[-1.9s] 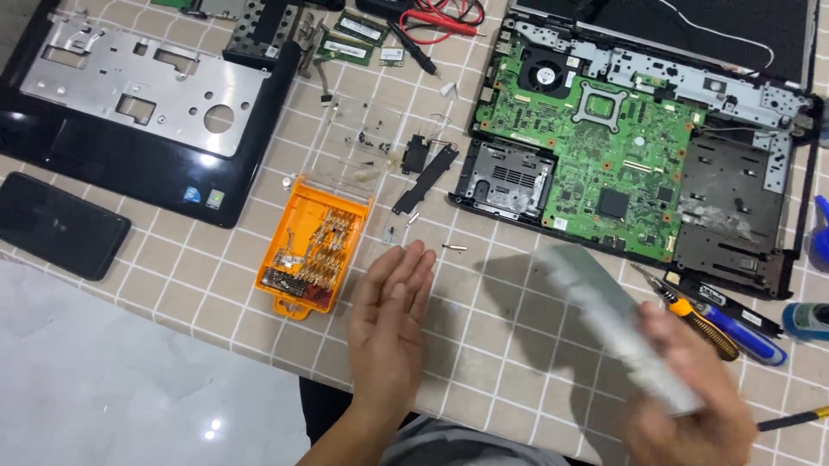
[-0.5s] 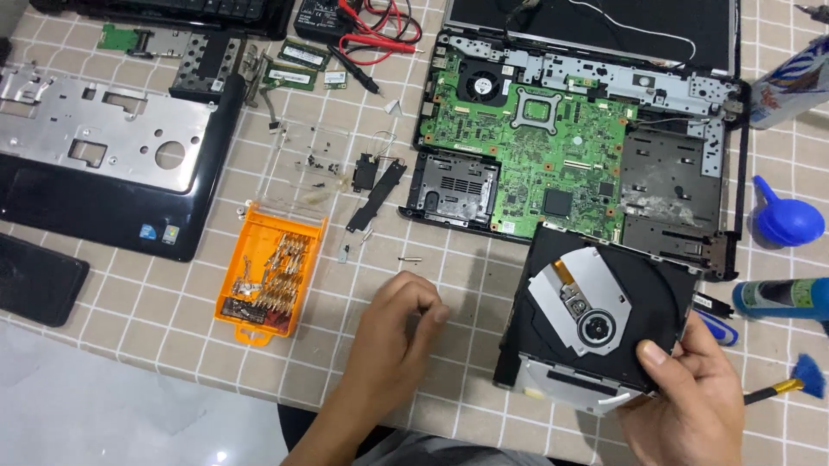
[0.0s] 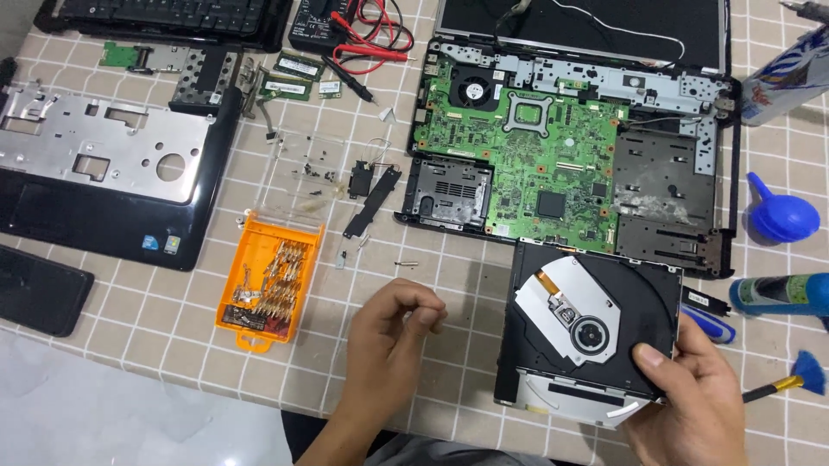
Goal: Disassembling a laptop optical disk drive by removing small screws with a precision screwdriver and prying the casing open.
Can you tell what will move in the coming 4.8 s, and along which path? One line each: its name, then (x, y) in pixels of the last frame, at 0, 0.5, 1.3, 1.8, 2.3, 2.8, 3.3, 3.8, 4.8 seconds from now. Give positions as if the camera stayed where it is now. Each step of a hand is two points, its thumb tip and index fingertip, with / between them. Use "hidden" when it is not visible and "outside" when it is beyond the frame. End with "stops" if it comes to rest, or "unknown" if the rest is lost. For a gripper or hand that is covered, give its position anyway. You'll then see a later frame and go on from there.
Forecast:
black and silver optical disk drive: (589, 331) (525, 341) (481, 343) stops
blue-handled screwdriver: (702, 321) (702, 321) (661, 322) (666, 304) (650, 299) (506, 366) (519, 381) (548, 382) (543, 381)
left hand: (435, 305)/(442, 309) (378, 311)/(405, 349) (390, 360)/(395, 348) (377, 337)/(375, 330) (383, 346)/(370, 343) (382, 345)/(391, 333) (400, 342)/(402, 327) (421, 353)/(409, 340) (421, 348)/(412, 332)
right hand: (639, 349)/(646, 300) (564, 346)/(592, 278) (656, 325)/(661, 302) (695, 316)/(679, 285) (691, 307)/(679, 286) (567, 383)/(563, 357) (584, 396)/(581, 382) (622, 401)/(653, 390) (627, 381)/(654, 370)

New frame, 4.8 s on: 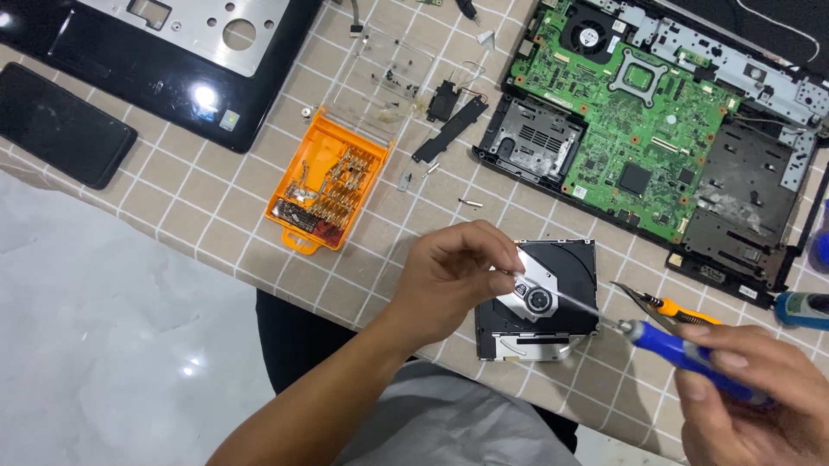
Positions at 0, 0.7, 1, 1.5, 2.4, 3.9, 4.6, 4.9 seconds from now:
blue-handled screwdriver: (657, 340) (697, 288) stops
orange and black precision screwdriver: (679, 313) (679, 313) (679, 313) (610, 331) (593, 344) (595, 362) stops
left hand: (514, 284)/(507, 267) (478, 276)/(484, 267) (457, 264)/(465, 256) (514, 273)/(524, 272) (513, 277)/(530, 275) (509, 296)/(526, 298) (519, 302)/(529, 292) (521, 305)/(524, 301)
right hand: (694, 364)/(733, 359) (722, 314)/(705, 301) (679, 323)/(687, 302) (592, 327)/(625, 317) (568, 336)/(601, 328) (570, 349)/(602, 341) stops

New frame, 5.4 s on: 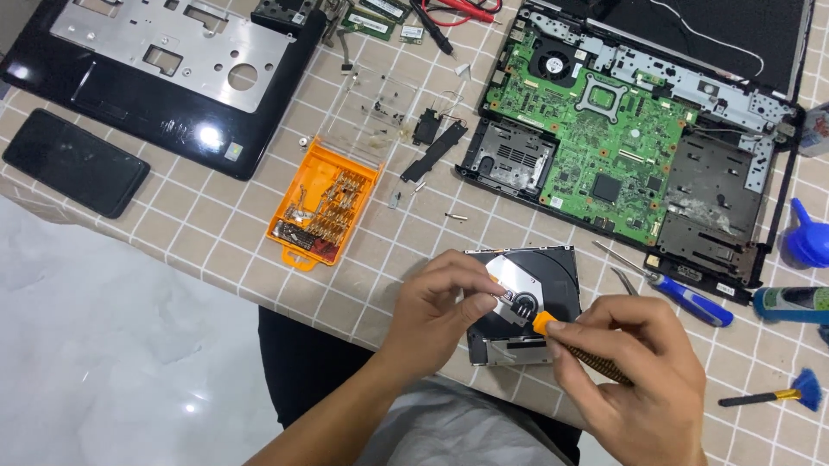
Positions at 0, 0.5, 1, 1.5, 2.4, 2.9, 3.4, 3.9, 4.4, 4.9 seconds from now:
black and silver optical disk drive: (523, 306) (523, 306) (523, 306) (523, 306) (523, 306) (523, 306) (506, 285) (499, 255) stops
orange and black precision screwdriver: (570, 340) (576, 335) (580, 333) (581, 331) (583, 332) (583, 314) (555, 281) (521, 301) (500, 310) (498, 311)
left hand: (495, 297)/(501, 290) (495, 299)/(504, 295) (497, 300)/(506, 296) (496, 301)/(505, 289) (496, 302)/(505, 289) (469, 282)/(465, 244) (479, 312)/(472, 249) (480, 310)/(469, 253) stops
right hand: (554, 340)/(558, 326) (563, 339)/(575, 331) (567, 335)/(584, 328) (568, 332)/(586, 325) (570, 334)/(587, 324) (571, 323)/(606, 295) (558, 290)/(601, 265) (521, 315)/(558, 296) (496, 326)/(515, 318) (496, 325)/(514, 317)

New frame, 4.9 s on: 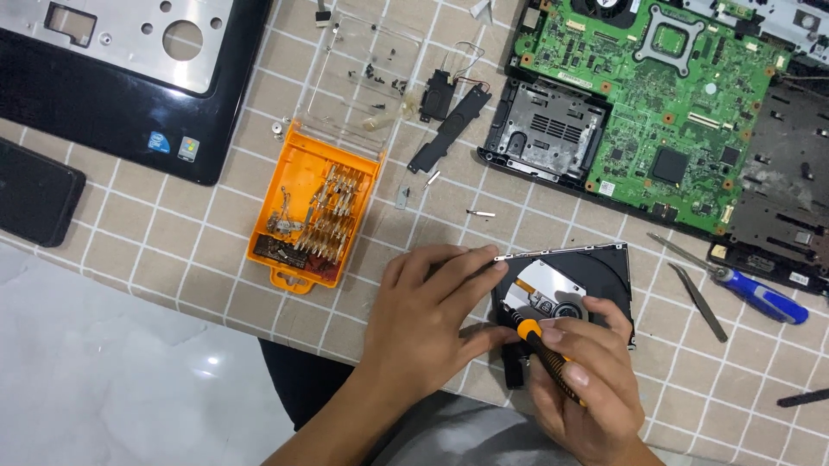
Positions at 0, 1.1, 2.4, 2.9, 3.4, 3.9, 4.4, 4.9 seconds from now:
left hand: (518, 332)/(502, 273) (506, 322)/(490, 306) (504, 319)/(491, 306) (503, 319)/(491, 306) (504, 319)/(491, 308) (504, 318)/(491, 306) (503, 319)/(491, 308) (524, 347)/(523, 325)
right hand: (540, 362)/(571, 369) (546, 366)/(587, 377) (544, 361)/(580, 360) stops

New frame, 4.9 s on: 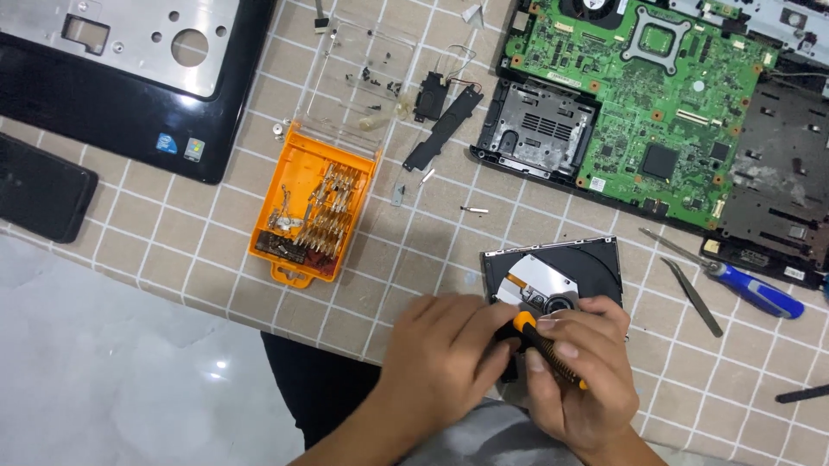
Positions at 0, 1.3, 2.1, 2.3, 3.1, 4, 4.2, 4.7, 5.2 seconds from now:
black and silver optical disk drive: (553, 307) (564, 323) stops
orange and black precision screwdriver: (540, 343) (557, 373) (552, 338) (546, 335) (553, 347) (552, 349) (550, 347) stops
left hand: (512, 336)/(511, 315) (523, 351)/(519, 336) (514, 340)/(490, 297) (514, 342)/(489, 297) (514, 342)/(490, 313) stops
right hand: (536, 353)/(565, 353) (556, 399)/(557, 365) (548, 354)/(552, 323) (541, 352)/(544, 318) (547, 361)/(560, 330) (546, 363)/(556, 334) (543, 363)/(554, 332) (541, 362)/(551, 333) (540, 359)/(548, 328)

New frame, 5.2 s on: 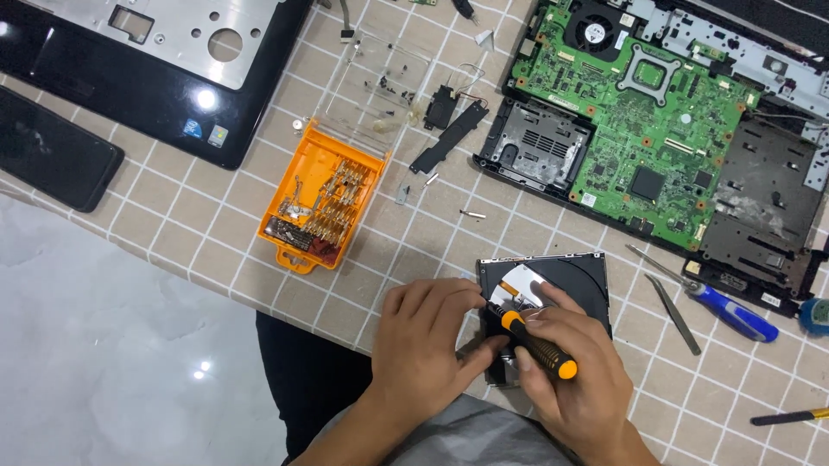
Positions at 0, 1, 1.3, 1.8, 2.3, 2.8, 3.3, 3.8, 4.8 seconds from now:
orange and black precision screwdriver: (530, 337) (532, 336) (533, 338) (536, 339) (536, 338) (533, 339) (537, 337) (542, 332) (554, 332)
right hand: (524, 351)/(533, 322) (525, 351)/(535, 324) (525, 353)/(536, 325) (529, 352)/(539, 327) (531, 351)/(541, 324) (528, 353)/(539, 326) (532, 349)/(543, 322) (538, 344)/(549, 317) (557, 341)/(565, 316)

